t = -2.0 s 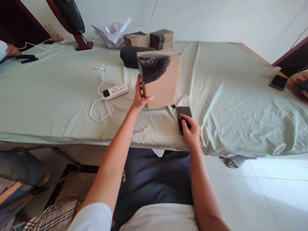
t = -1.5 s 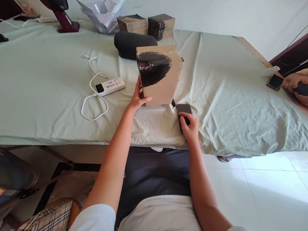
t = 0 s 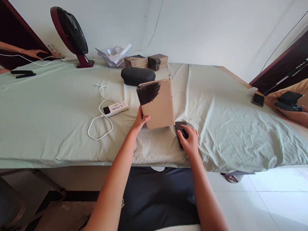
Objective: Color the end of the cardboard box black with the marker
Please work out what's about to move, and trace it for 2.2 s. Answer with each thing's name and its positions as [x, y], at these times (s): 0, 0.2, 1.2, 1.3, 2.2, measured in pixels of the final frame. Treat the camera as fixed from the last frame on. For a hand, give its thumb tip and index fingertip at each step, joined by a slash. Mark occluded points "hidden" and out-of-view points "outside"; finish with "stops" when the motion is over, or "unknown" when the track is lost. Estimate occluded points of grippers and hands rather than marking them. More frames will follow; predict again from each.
cardboard box with black-colored end: [156, 104] [158, 104] [161, 107] [161, 105] [162, 109]
left hand: [150, 117]/[146, 103] [150, 118]/[150, 106] [142, 110]/[136, 102] [143, 110]/[137, 102] [139, 108]/[140, 109]
right hand: [178, 131]/[180, 126] [172, 121]/[180, 108] unknown

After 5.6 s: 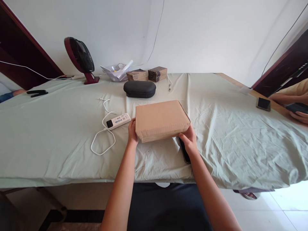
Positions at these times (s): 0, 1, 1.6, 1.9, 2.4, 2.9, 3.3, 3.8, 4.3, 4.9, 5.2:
cardboard box with black-colored end: [162, 121] [161, 117] [158, 120] [157, 118] [157, 117] [160, 116] [142, 120] [149, 119] [146, 125] [144, 131] [144, 131]

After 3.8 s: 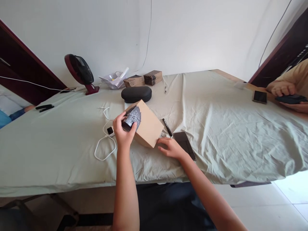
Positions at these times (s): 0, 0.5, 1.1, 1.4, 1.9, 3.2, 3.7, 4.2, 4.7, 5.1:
cardboard box with black-colored end: [143, 124] [139, 130] [139, 135] [140, 135] [140, 136] [141, 132] [144, 133] [146, 135] [148, 135] [151, 134]
black marker: [167, 127] [168, 127] [168, 122] [168, 122] [172, 122] [170, 171] [175, 171] [170, 172] [171, 131] [184, 128]
small black marker cap: [164, 121] [165, 120] [164, 116] [165, 116] [174, 116] [168, 131] stops
left hand: [134, 122]/[126, 113] [136, 134]/[134, 126] [139, 145]/[115, 129] [142, 144]/[123, 129] [141, 144]/[118, 127] [142, 139]/[125, 134] [134, 141]/[131, 144] [140, 140]/[137, 134] [141, 141]/[139, 133] [141, 141]/[141, 136]
right hand: [159, 147]/[156, 145] [168, 134]/[166, 135] [172, 127]/[170, 129] [170, 126]/[169, 128] [169, 126]/[169, 126] [157, 163]/[155, 162] [166, 158]/[166, 155] [157, 157]/[157, 156] [156, 129]/[157, 131] [168, 126]/[170, 131]

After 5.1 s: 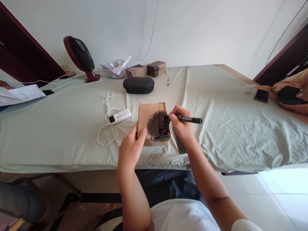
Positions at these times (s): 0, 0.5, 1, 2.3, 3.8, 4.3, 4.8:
cardboard box with black-colored end: [154, 123] [152, 124] [158, 126] [154, 129] hidden [147, 128] [155, 126]
black marker: [186, 119] [191, 132] [179, 132] [182, 139] [171, 114] [178, 116] [178, 116]
left hand: [144, 129]/[144, 125] [143, 129]/[142, 124] [144, 130]/[145, 117] [154, 136]/[150, 141] unknown
right hand: [171, 116]/[173, 121] [177, 126]/[178, 131] [170, 130]/[175, 122] [172, 136]/[176, 129] [167, 119]/[169, 121] [168, 130]/[162, 128] [170, 133]/[170, 120]

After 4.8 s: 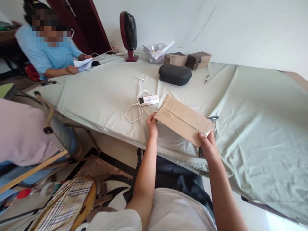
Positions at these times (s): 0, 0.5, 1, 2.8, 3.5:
cardboard box with black-colored end: [184, 120] [177, 125] [176, 123] [187, 124] [192, 124]
black smartphone: [203, 150] [203, 150] [203, 150] [219, 147] [219, 148]
left hand: [156, 114]/[157, 116] [157, 117]/[159, 117] [158, 117]/[160, 114] [179, 116]/[169, 112] [179, 123]/[182, 121]
right hand: [200, 133]/[203, 120] [191, 142]/[202, 127] [197, 144]/[204, 130] [223, 150]/[221, 146] [222, 150]/[220, 146]

